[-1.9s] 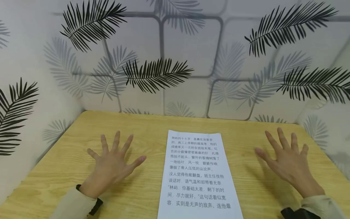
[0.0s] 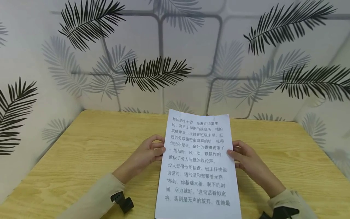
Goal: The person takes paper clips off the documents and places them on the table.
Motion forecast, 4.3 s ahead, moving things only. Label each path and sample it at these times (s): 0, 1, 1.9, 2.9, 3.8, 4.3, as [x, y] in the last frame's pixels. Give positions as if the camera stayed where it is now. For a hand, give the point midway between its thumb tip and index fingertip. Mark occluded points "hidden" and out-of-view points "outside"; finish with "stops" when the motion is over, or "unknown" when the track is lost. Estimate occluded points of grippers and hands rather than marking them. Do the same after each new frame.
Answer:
stack of white printed documents: [198, 162] [195, 158] [196, 175] [198, 180] [198, 179] [197, 177]
small silver paper clip: [214, 118] [214, 118] [214, 118] [226, 134] [227, 132] [229, 128]
left hand: [168, 144] [164, 125] [168, 132] [168, 136] [166, 136] [165, 135]
right hand: [223, 145] [225, 145] [229, 124] [225, 131] [226, 127] [232, 125]

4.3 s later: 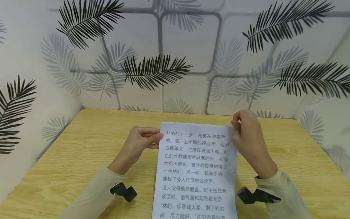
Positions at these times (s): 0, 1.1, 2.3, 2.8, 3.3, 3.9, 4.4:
small silver paper clip: [228, 125] hidden hidden [255, 142] stops
right hand: [231, 122] [250, 134] [236, 107] [186, 114] [174, 118] [175, 121] [176, 123]

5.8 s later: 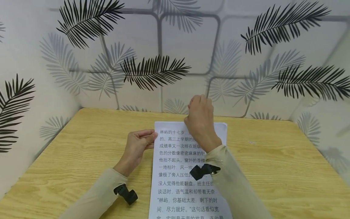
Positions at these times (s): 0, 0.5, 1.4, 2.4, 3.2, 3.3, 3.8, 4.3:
left hand: [159, 131] [159, 131] [161, 130] [162, 131] [164, 133] [166, 133] [166, 135] [165, 136]
right hand: [191, 109] [197, 110] [243, 121] [252, 144] [252, 141] [252, 141] [247, 137] [246, 138]

